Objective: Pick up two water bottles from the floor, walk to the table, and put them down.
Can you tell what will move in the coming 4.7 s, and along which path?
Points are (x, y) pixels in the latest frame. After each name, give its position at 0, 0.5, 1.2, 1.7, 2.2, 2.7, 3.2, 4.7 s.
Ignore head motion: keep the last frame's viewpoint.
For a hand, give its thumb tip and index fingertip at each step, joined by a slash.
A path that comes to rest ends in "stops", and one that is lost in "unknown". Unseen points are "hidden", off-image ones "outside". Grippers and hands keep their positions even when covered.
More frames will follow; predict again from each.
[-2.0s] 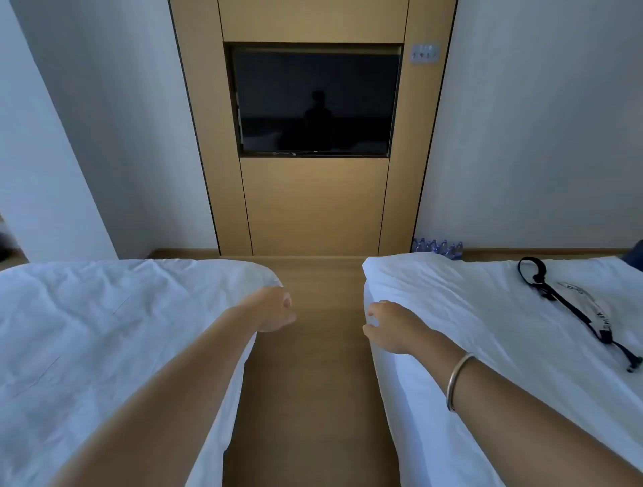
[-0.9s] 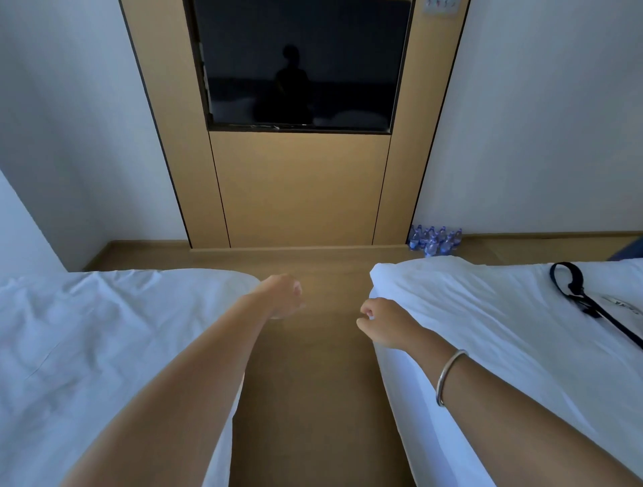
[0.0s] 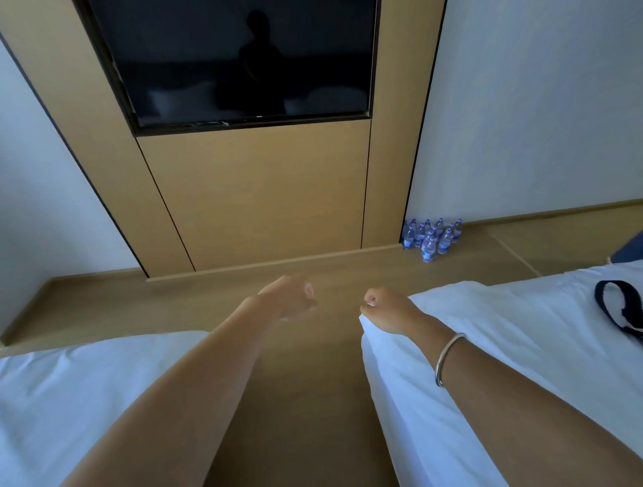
left hand: (315, 302)/(311, 300) (315, 247)/(313, 249) (307, 187)/(308, 189) (347, 177)/(349, 179) (395, 170)/(393, 172) (418, 167)/(418, 171) (430, 165)/(429, 168) (432, 241)/(427, 237)
right hand: (368, 307)/(372, 306) (360, 253)/(362, 258) (342, 200)/(345, 204) (375, 191)/(379, 195) (422, 179)/(424, 184) (443, 173)/(445, 178) (451, 170)/(452, 169) (430, 245)/(435, 243)

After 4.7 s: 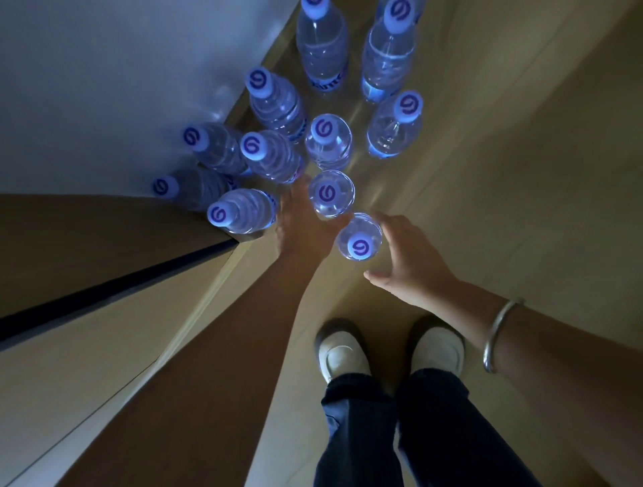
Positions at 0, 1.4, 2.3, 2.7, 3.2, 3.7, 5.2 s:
small water bottle with blue cap: (332, 193) outside hidden hidden hidden hidden hidden

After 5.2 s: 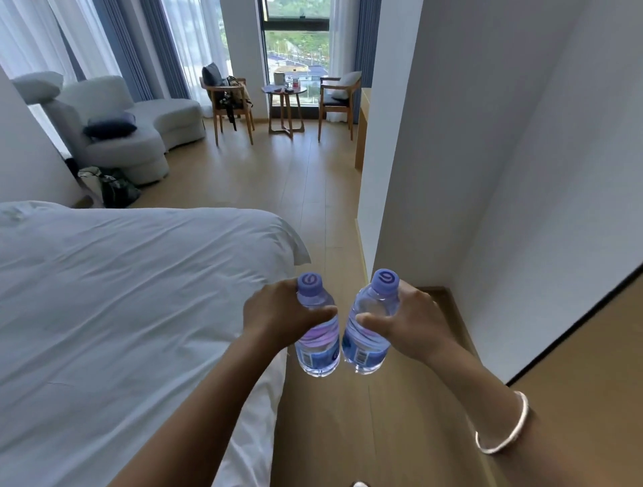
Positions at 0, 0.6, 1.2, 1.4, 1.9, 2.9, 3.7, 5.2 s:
small water bottle with blue cap: (316, 325) (338, 212) (309, 147) (306, 138) (311, 116) (314, 82) (337, 79) (394, 78)
small water bottle with blue cap: (371, 322) (370, 212) (329, 146) (326, 135) (328, 113) (329, 86) (348, 77) (399, 81)
left hand: (336, 303)/(309, 306) (350, 197)/(332, 198) (320, 137)/(308, 138) (315, 130)/(304, 131) (315, 108)/(307, 109) (319, 78)/(311, 76) (341, 74)/(336, 75) (396, 75)/(394, 75)
right hand: (355, 314)/(368, 297) (360, 208)/(366, 197) (324, 143)/(328, 137) (320, 132)/(325, 125) (323, 108)/(326, 106) (326, 82)/(330, 83) (347, 74)/(348, 73) (398, 77)/(401, 79)

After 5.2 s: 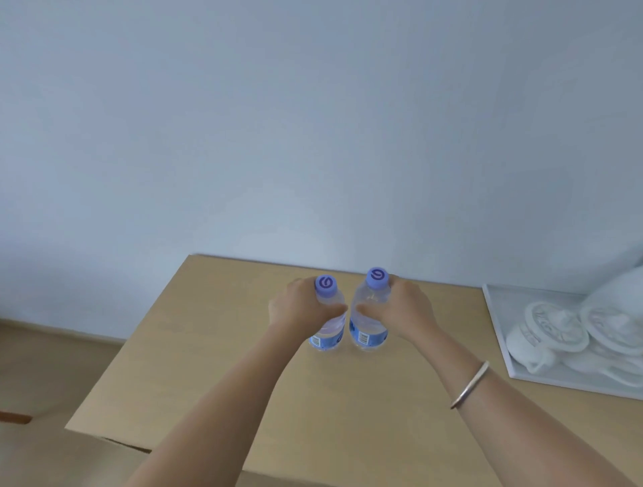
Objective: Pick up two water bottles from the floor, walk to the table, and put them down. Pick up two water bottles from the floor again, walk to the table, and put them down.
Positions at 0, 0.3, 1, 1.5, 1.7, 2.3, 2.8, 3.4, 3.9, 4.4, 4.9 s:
small water bottle with blue cap: (327, 313) (333, 291) (337, 285) (335, 284) (335, 284) hidden hidden hidden hidden hidden hidden
small water bottle with blue cap: (371, 309) (371, 290) (373, 287) (375, 289) (375, 289) hidden hidden hidden hidden hidden hidden
left hand: (333, 301)/(319, 305) (338, 281)/(325, 281) (348, 276)/(333, 269) (383, 324)/(343, 292) (457, 374)/(419, 329) unknown
right hand: (360, 301)/(371, 295) (359, 280)/(371, 277) (360, 280)/(377, 275) (424, 327)/(443, 304) (520, 404)/(537, 377) unknown

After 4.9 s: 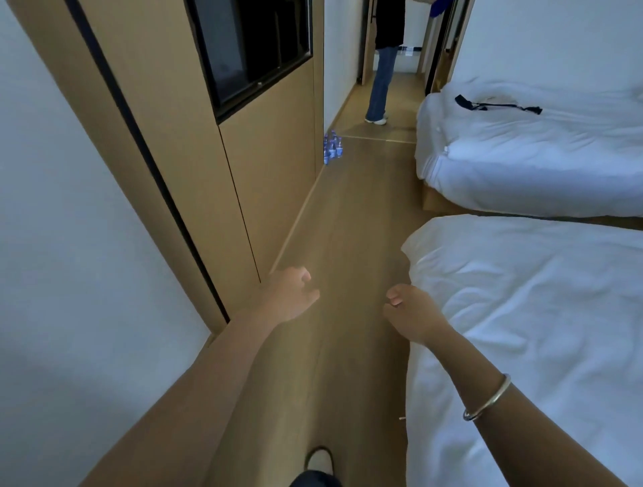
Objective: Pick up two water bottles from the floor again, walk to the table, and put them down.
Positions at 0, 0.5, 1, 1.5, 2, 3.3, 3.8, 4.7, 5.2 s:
left hand: (317, 286)/(309, 274) (328, 207)/(323, 204) (364, 151)/(358, 151) (363, 128)/(358, 129) (359, 102)/(356, 103) (356, 76)/(354, 78) (348, 79)/(346, 81) (338, 128)/(332, 132) (336, 146)/(327, 146)
right hand: (386, 304)/(384, 295) (378, 225)/(380, 223) (399, 161)/(398, 162) (393, 135)/(392, 137) (382, 108)/(382, 110) (372, 76)/(371, 78) (361, 75)/(361, 78) (349, 127)/(348, 130) (341, 143)/(340, 142)

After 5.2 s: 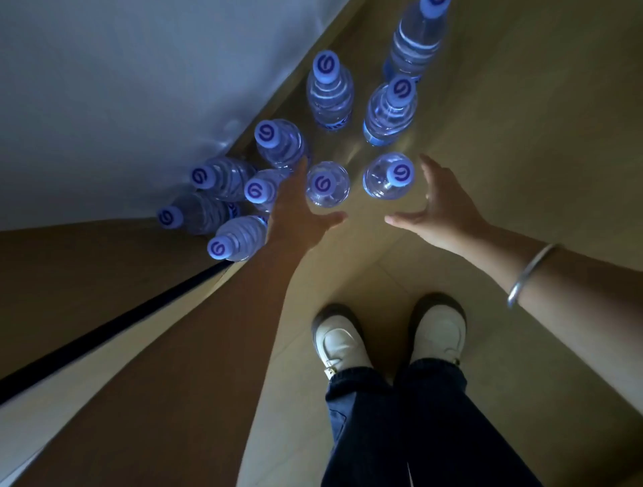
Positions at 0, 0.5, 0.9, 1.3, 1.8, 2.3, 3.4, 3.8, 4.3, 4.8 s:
small water bottle with blue cap: (327, 184) (333, 176) (337, 210) hidden hidden hidden hidden hidden hidden hidden
small water bottle with blue cap: (389, 176) (385, 175) (394, 225) (453, 392) hidden hidden hidden hidden hidden hidden
left hand: (345, 216)/(306, 163) (354, 194)/(337, 164) (361, 232)/(334, 193) unknown
right hand: (383, 218)/(415, 156) (370, 197)/(385, 162) (376, 246)/(386, 200) unknown

